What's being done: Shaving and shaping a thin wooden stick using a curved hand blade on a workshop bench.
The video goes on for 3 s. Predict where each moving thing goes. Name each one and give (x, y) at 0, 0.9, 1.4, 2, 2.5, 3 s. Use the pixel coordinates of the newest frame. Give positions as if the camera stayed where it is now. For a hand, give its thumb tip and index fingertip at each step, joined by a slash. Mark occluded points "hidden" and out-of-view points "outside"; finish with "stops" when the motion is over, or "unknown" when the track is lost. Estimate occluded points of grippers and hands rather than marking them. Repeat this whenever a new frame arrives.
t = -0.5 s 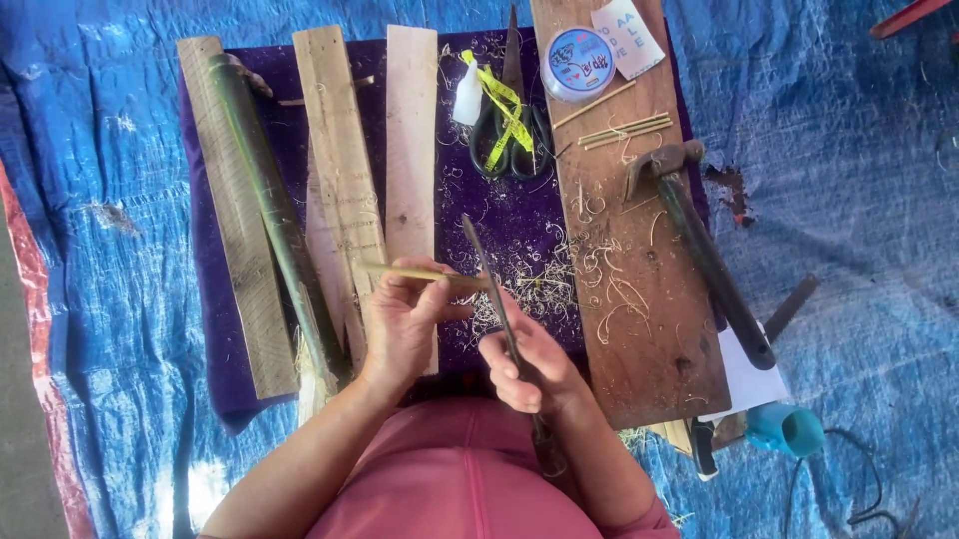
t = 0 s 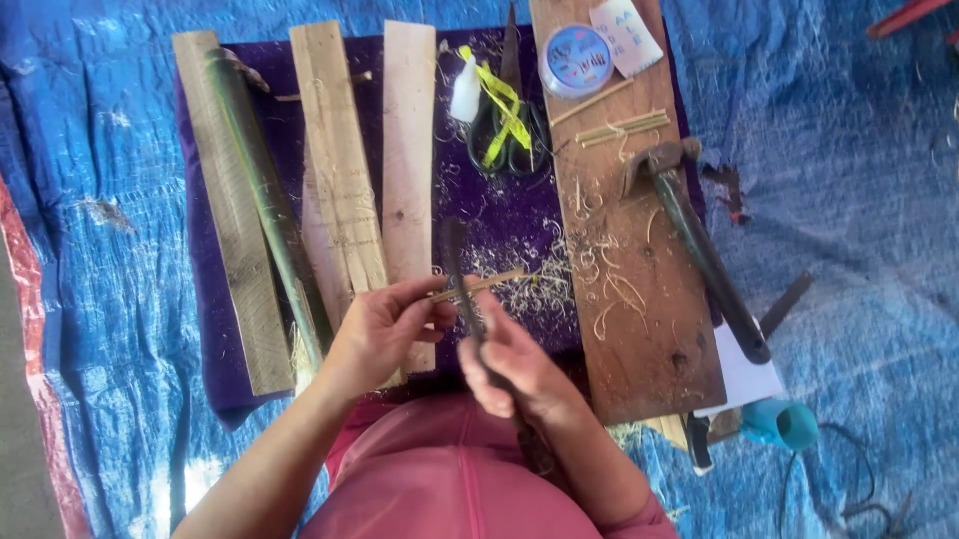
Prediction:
thin bamboo stick: (468, 289) (443, 304) (418, 312) (431, 322) (390, 324) (425, 333)
curved dark hand blade: (478, 335) (438, 348) (498, 330) (452, 349) (508, 330) (439, 357)
left hand: (430, 304)/(449, 289) (397, 327)/(414, 332) (369, 339)/(389, 327) (388, 347)/(415, 369) (338, 350)/(372, 370) (384, 359)/(420, 348)
right hand: (485, 345)/(461, 277) (445, 368)/(440, 291) (491, 332)/(484, 269) (453, 364)/(445, 297) (506, 337)/(512, 273) (442, 376)/(427, 319)

